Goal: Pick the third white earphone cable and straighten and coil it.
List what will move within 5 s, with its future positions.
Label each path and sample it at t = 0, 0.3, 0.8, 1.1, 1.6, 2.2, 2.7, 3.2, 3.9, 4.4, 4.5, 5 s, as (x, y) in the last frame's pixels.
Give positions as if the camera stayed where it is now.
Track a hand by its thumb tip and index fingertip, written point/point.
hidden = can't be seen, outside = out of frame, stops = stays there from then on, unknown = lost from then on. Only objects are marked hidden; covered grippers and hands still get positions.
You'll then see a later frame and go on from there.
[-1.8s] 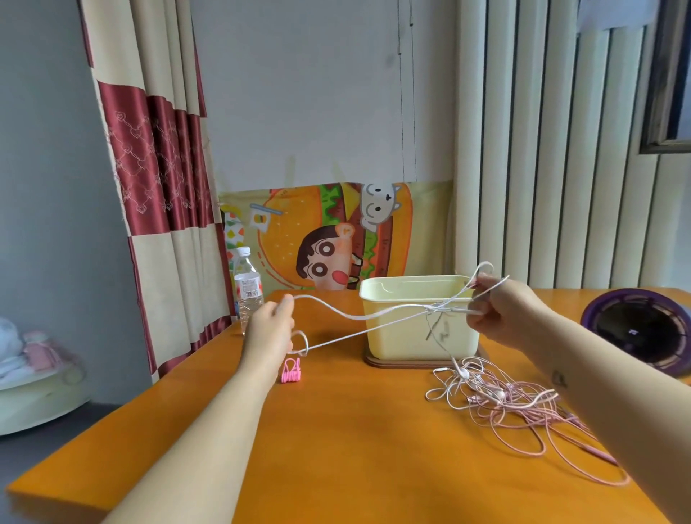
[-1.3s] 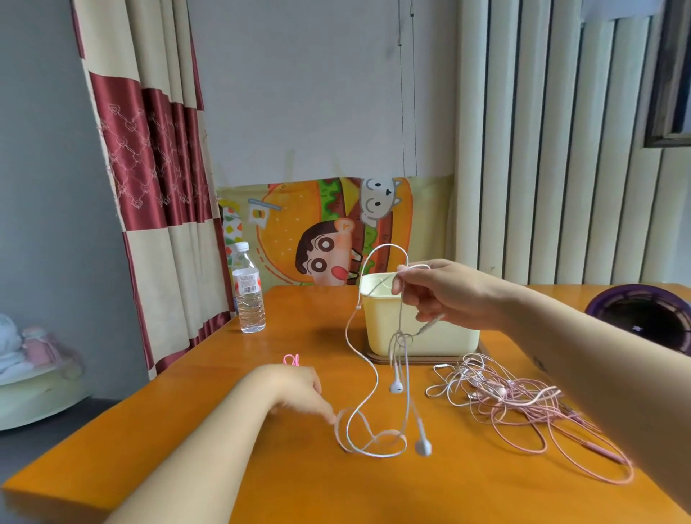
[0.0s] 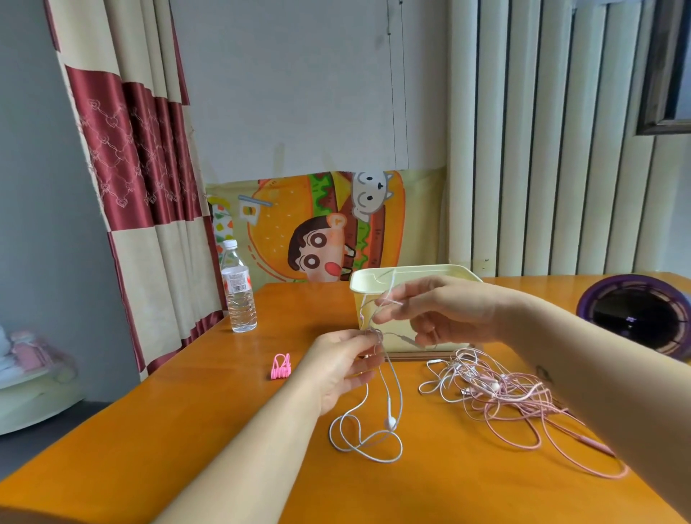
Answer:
left hand: (383, 334)/(384, 336) (381, 329)/(381, 330) (378, 335)/(382, 340) (379, 338)/(385, 343) (369, 331)/(379, 334) (381, 316)/(392, 319) (365, 323)/(360, 331) (375, 324)/(386, 323) (386, 328)/(390, 325) (375, 330)/(387, 324) (375, 329)/(387, 325) (375, 327)/(379, 324)
right hand: (385, 323)/(375, 315) (387, 314)/(381, 321) (388, 325)/(389, 331) (395, 311)/(396, 323) (424, 284)/(422, 296) (382, 314)/(382, 327) (379, 350)/(378, 352) (373, 330)/(376, 333) (379, 322)/(380, 330) (382, 322)/(373, 326) (383, 323)/(376, 325) (386, 314)/(392, 318)

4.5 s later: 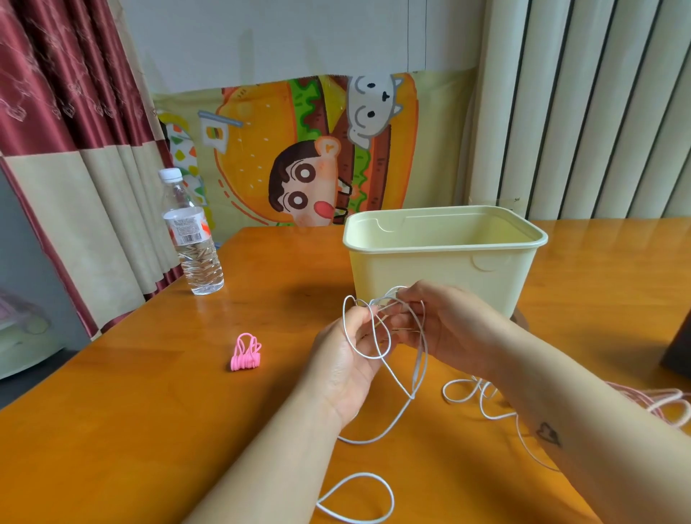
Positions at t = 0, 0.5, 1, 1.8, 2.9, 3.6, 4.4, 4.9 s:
white earphone cable: (385, 344) (386, 345) (384, 344) (374, 347) (407, 346) (403, 341) (368, 351) (379, 354)
left hand: (382, 309)/(401, 302) (382, 305)/(388, 301) (383, 311)/(386, 299) (378, 309)/(380, 294) (399, 304)/(413, 304) (379, 290)/(388, 315) (351, 282)/(379, 297) (381, 302)/(387, 311)
right hand: (394, 299)/(384, 305) (399, 286)/(409, 293) (401, 277)/(401, 282) (365, 306)/(375, 304) (407, 305)/(397, 302) (417, 269)/(407, 267) (417, 266)/(399, 266) (419, 264)/(400, 251)

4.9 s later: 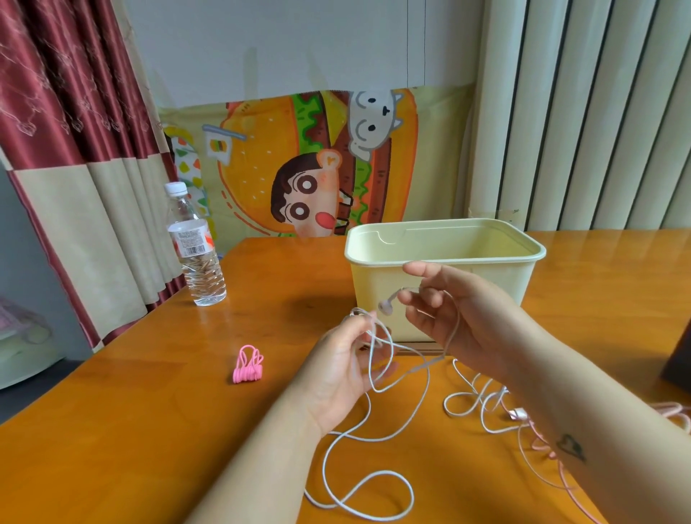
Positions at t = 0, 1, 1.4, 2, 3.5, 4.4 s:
white earphone cable: (380, 367) (376, 364) (369, 356) (365, 383) (372, 363) (374, 366)
left hand: (382, 315)/(388, 324) (386, 324)/(393, 327) (320, 280)/(345, 274) (339, 282)/(356, 273) (384, 314)/(383, 298) (367, 313)/(380, 305)
right hand: (419, 278)/(401, 265) (385, 305)/(390, 318) (428, 267)/(432, 277) (390, 298)/(394, 307) (376, 325)/(379, 330) (395, 322)/(391, 325)

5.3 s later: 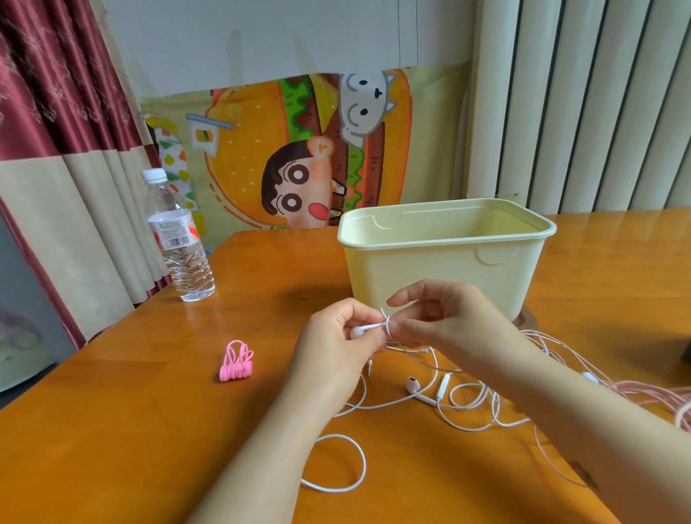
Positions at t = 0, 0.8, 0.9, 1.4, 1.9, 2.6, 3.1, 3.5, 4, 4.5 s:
white earphone cable: (383, 346) (399, 349) (397, 348) (390, 373) (387, 384) (386, 386) (381, 389) (359, 387) (367, 390) (356, 426)
left hand: (394, 324)/(392, 323) (396, 327)/(395, 310) (395, 328)/(389, 309) (390, 336)/(400, 311) (386, 314)/(392, 318) (377, 308)/(384, 317) (391, 324)/(392, 312) (317, 273)/(328, 297) (343, 311)/(368, 310) (305, 329)/(360, 336)
right hand: (386, 326)/(386, 309) (392, 323)/(392, 311) (394, 324)/(391, 314) (403, 313)/(400, 301) (395, 318)/(388, 304) (395, 305)/(393, 294) (402, 302)/(401, 297) (467, 243)/(441, 247) (431, 334)/(422, 335) (398, 242)/(399, 257)

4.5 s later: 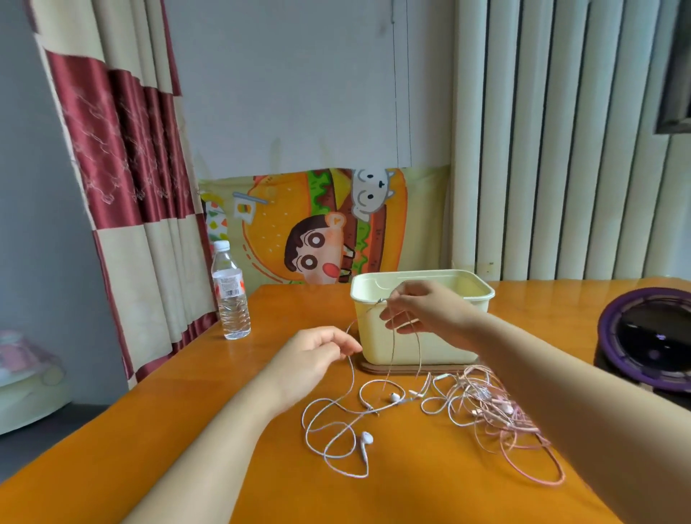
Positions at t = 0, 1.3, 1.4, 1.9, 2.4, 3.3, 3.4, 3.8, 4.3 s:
white earphone cable: (362, 402) (371, 305) (355, 307) (355, 227) (355, 335) (409, 257) (403, 261) (334, 332) (395, 313)
left hand: (335, 345)/(365, 349) (365, 158)/(378, 186) (347, 178)/(354, 203) (315, 205)/(327, 224) (358, 227)/(377, 246) (334, 277)/(332, 300) (308, 237)/(314, 253) (283, 271)/(299, 264) (396, 287)/(427, 314)
right hand: (388, 299)/(388, 308) (406, 162)/(392, 198) (423, 171)/(409, 201) (445, 316)/(440, 323) (356, 254)/(356, 269) (459, 230)/(450, 252) (447, 258)/(440, 279) (367, 347)/(372, 372) (392, 213)/(404, 248)

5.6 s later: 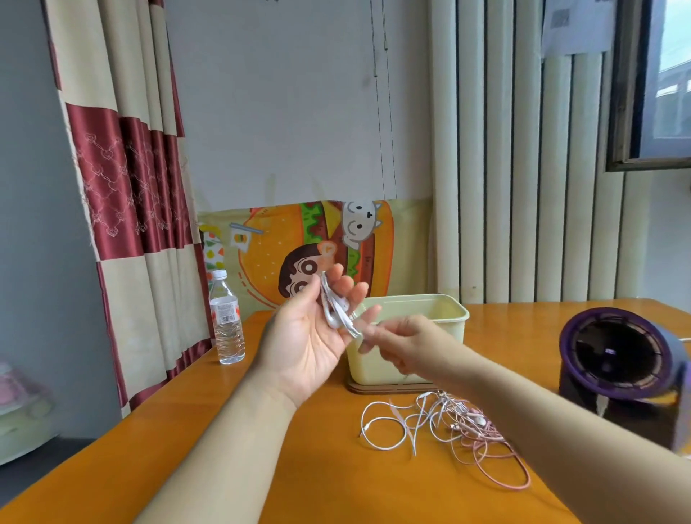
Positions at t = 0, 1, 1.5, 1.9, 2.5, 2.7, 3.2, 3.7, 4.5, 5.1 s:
white earphone cable: (338, 310) (332, 322) (368, 335) (342, 317) (343, 316) (336, 322) (359, 356) (353, 350) (365, 354) (373, 352)
left hand: (324, 272)/(350, 267) (322, 290)/(351, 288) (359, 300)/(394, 314) (331, 284)/(366, 294) (330, 274)/(365, 284) (325, 284)/(359, 295) (365, 316)/(375, 352) (334, 302)/(342, 333) (351, 307)/(369, 340) (400, 343)/(407, 350)
right hand: (359, 328)/(362, 356) (351, 356)/(354, 383) (366, 292)/(379, 317) (349, 352)/(353, 381) (359, 326)/(367, 355) (346, 366)/(358, 395) (365, 305)/(382, 330) (364, 320)/(364, 360) (373, 332)/(378, 352) (376, 329)/(380, 349)

